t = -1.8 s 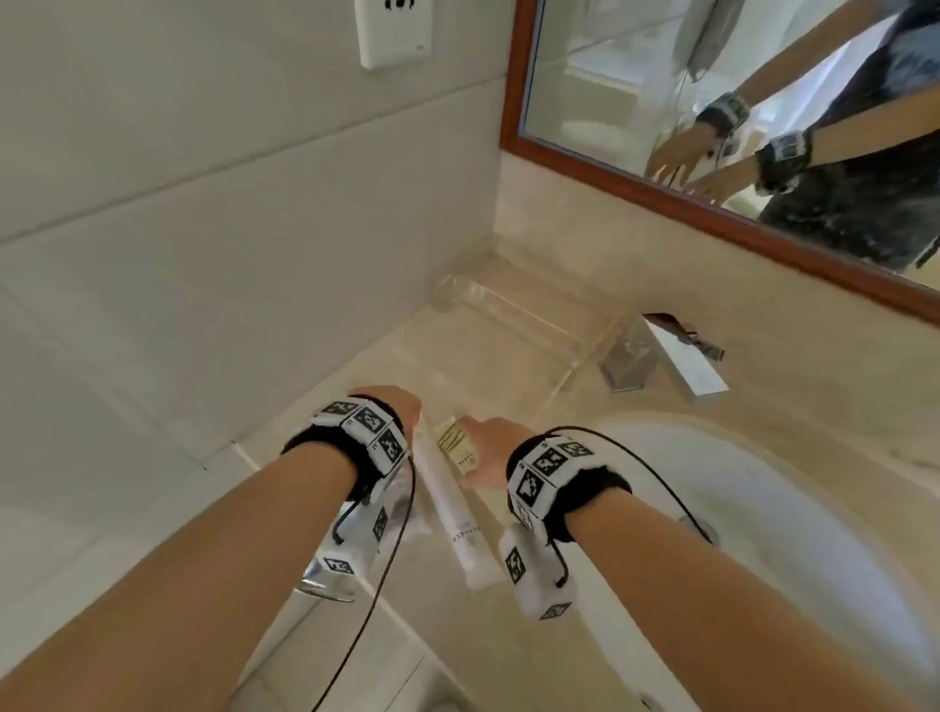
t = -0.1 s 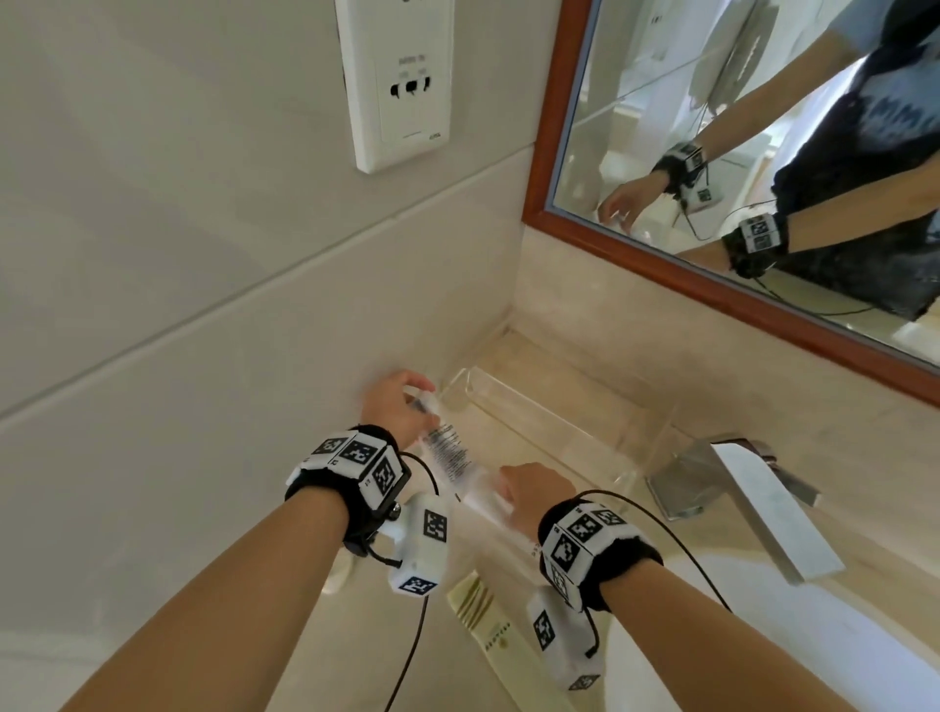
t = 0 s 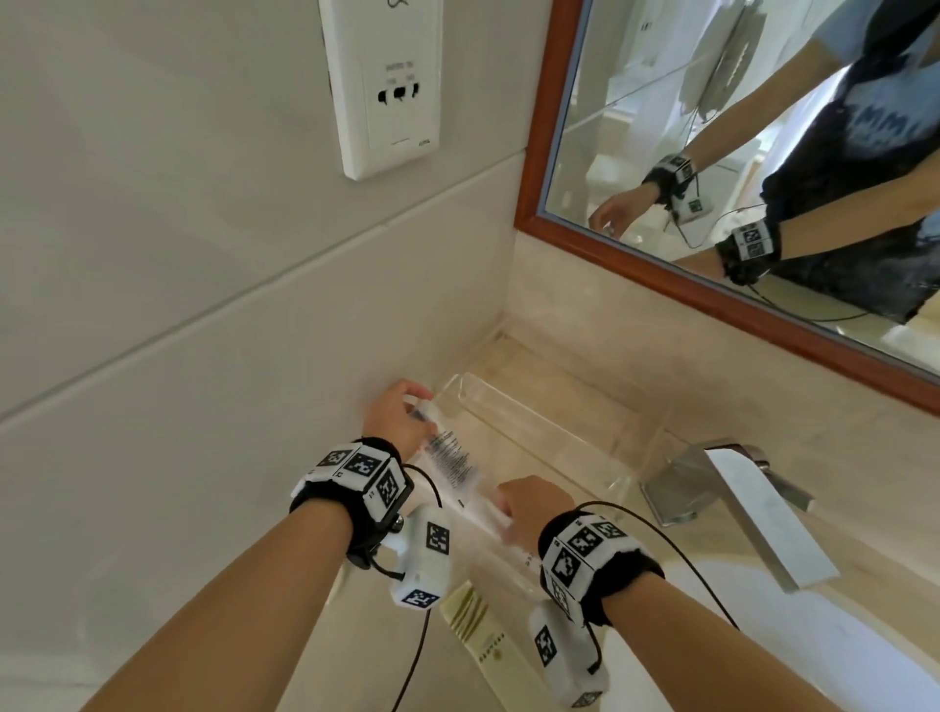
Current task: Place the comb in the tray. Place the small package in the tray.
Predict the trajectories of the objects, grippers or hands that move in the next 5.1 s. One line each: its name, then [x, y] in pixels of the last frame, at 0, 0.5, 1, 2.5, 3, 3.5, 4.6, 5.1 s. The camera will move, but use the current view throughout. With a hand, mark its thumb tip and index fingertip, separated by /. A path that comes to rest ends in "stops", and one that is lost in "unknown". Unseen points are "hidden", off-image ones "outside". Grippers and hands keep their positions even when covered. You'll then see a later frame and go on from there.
dark comb in clear wrapper: [455, 464] [484, 475] [518, 493] [529, 502] stops
long yellow striped packet: [492, 649] [492, 649] [492, 649] [492, 649] [478, 646] [429, 672] [458, 505] [462, 510]
small round white soap: hidden hidden hidden hidden hidden [356, 588] [444, 442] hidden
left hand: [430, 428]/[428, 399] [455, 444]/[457, 419] [487, 462]/[486, 439] [413, 530]/[430, 509] [329, 639]/[365, 594] [359, 614]/[369, 572] [449, 449]/[457, 424] [439, 460]/[438, 438]
right hand: [511, 525]/[511, 516] [495, 536]/[498, 551] [507, 556]/[506, 564] [485, 635]/[481, 613] outside/[468, 646] outside/[454, 634] [505, 526]/[488, 500] [497, 537]/[485, 499]

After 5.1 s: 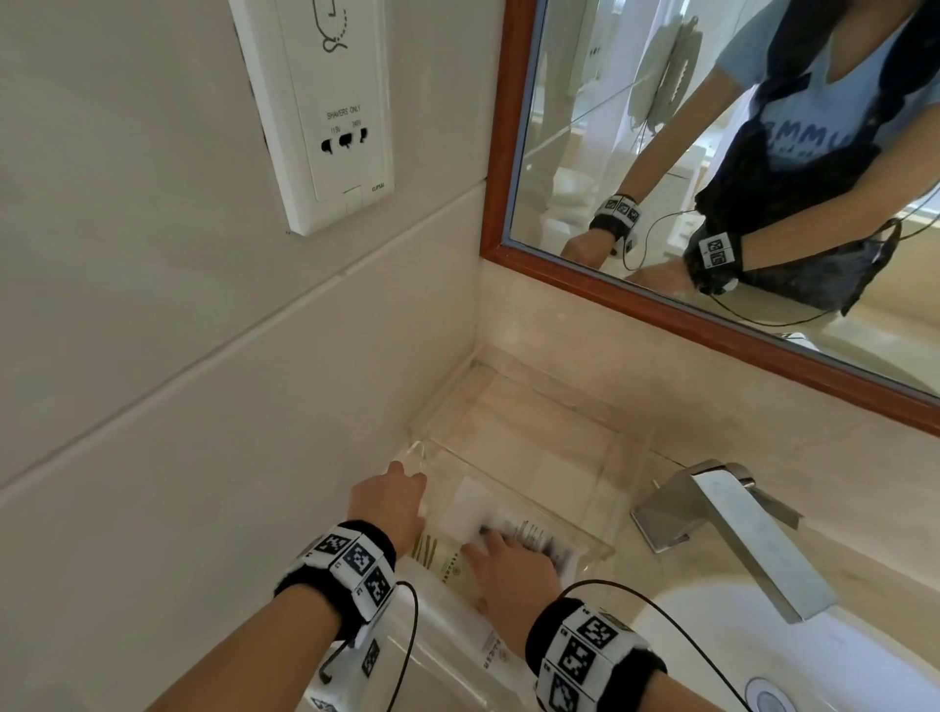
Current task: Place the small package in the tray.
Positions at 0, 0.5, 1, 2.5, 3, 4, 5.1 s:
small yellow striped packet: hidden hidden hidden outside outside [611, 624] [437, 492]
small yellow striped packet: hidden hidden hidden outside outside [625, 633] [459, 501]
left hand: [420, 507]/[417, 482] [400, 520]/[401, 498] [462, 494]/[470, 476] outside outside [605, 659]/[588, 576] [417, 493]/[434, 489]
right hand: [487, 587]/[471, 545] [495, 598]/[480, 548] [521, 548]/[510, 519] outside outside outside/[666, 626] [485, 518]/[456, 474]

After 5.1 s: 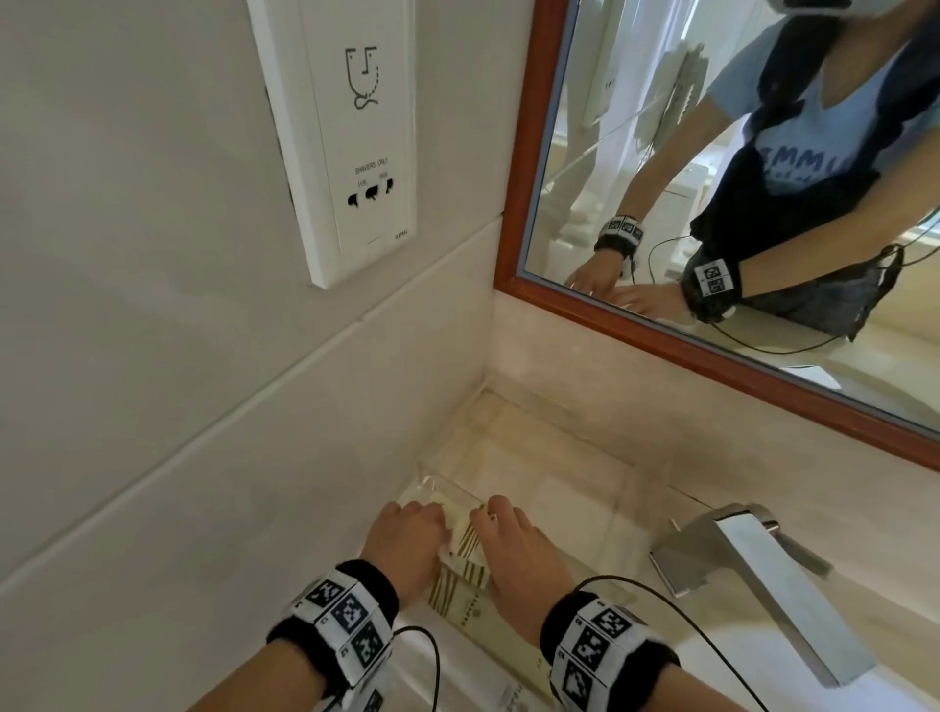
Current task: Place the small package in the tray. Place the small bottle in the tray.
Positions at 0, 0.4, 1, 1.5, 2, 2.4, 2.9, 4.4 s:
small yellow striped packet: [449, 531] [427, 530] [445, 556] hidden hidden hidden hidden hidden
small yellow striped packet: [470, 537] [438, 518] [447, 503] [446, 502] [450, 525] stops
left hand: [429, 534]/[446, 527] [402, 543]/[426, 491] [416, 641]/[452, 589] [435, 527]/[458, 509] [662, 556]/[659, 537] outside outside outside
right hand: [500, 562]/[470, 515] [482, 623]/[459, 560] [479, 564]/[456, 527] [481, 546]/[471, 522] [692, 576]/[669, 548] outside outside outside

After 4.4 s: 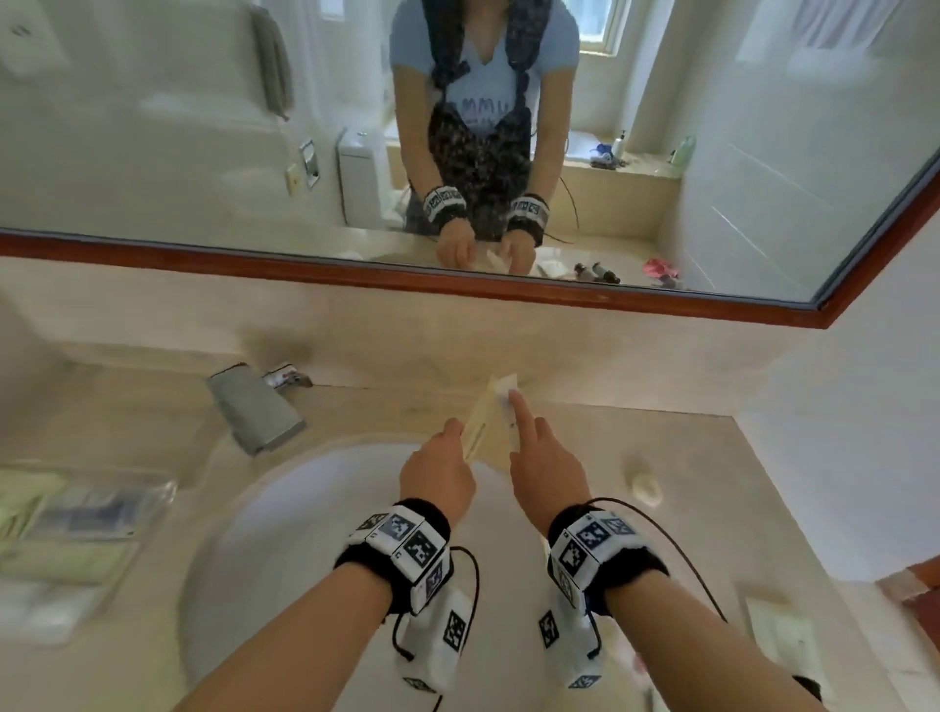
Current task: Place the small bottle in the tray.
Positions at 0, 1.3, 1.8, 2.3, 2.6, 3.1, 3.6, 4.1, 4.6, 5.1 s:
narrow yellow box: [480, 418] outside outside [64, 559] [64, 563] [34, 564] stops
second long white sachet: [507, 393] outside outside stops
clear packet with pink item: [622, 638] [622, 638] [622, 638] [622, 638] [622, 638] [622, 638] [622, 638] [622, 638] [637, 633] [601, 571]
pale yellow striped sachet: hidden hidden hidden hidden hidden hidden hidden hidden [667, 700] [642, 622]
left hand: [460, 456]/[460, 423] outside outside outside outside outside [190, 504]/[215, 491] [557, 552]/[570, 546] [663, 643]/[645, 563] [609, 577]/[620, 511]
right hand: [518, 454]/[515, 386] outside outside [62, 559]/[49, 544] [83, 552]/[60, 547] [64, 532]/[50, 526] [223, 502]/[220, 495] [607, 579]/[593, 563] [652, 711]/[679, 656] [638, 650]/[665, 584]

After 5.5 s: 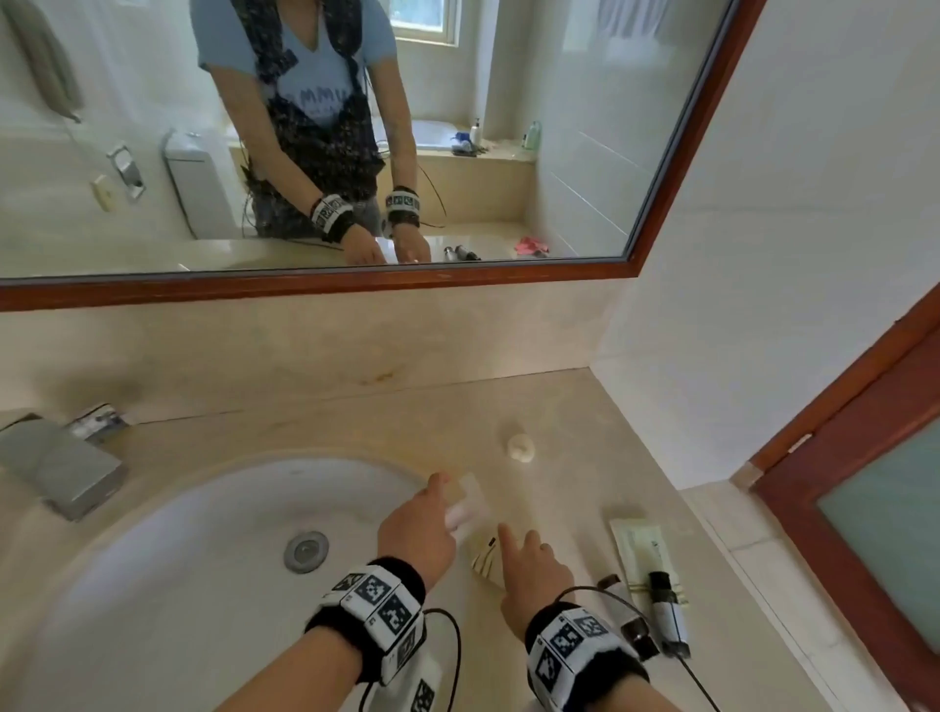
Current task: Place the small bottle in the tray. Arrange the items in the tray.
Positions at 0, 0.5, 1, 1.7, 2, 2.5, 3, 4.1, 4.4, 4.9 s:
clear packet with pink item: [463, 509] [152, 574] outside outside outside outside outside outside stops
pale yellow striped sachet: [489, 559] [217, 565] outside outside outside outside outside stops
left hand: [450, 520]/[448, 466] [143, 593]/[157, 563] outside outside outside outside outside outside outside [352, 474]/[376, 456]
right hand: [521, 592]/[502, 525] [250, 581]/[207, 516] outside outside outside outside outside outside outside [403, 509]/[397, 492]

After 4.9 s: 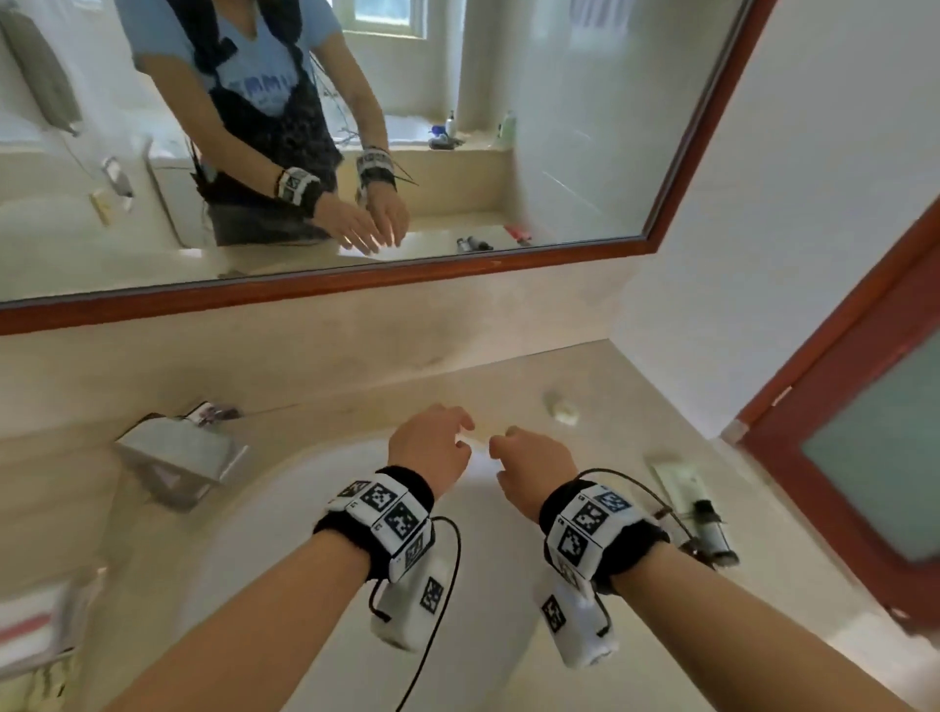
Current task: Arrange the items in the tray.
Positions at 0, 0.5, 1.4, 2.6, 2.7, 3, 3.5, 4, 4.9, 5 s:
cream flat sachet: [680, 486] [680, 486] [656, 458] [404, 474] [359, 502] [166, 591] outside outside outside outside
small round white soap: [564, 411] [564, 411] [582, 433] [364, 492] [319, 517] [113, 623] outside outside hidden hidden
small black-capped bottle: [714, 533] [721, 502] hidden hidden hidden hidden hidden hidden hidden hidden
left hand: [460, 437]/[474, 421] [652, 502]/[667, 483] [578, 435]/[589, 421] [371, 502]/[358, 467] [323, 529]/[309, 491] [111, 638]/[88, 594] outside outside outside outside
right hand: [505, 462]/[494, 451] [709, 516]/[705, 481] [652, 476]/[664, 434] [404, 493]/[378, 448] [360, 520]/[329, 475] [181, 611]/[129, 569] outside outside outside outside

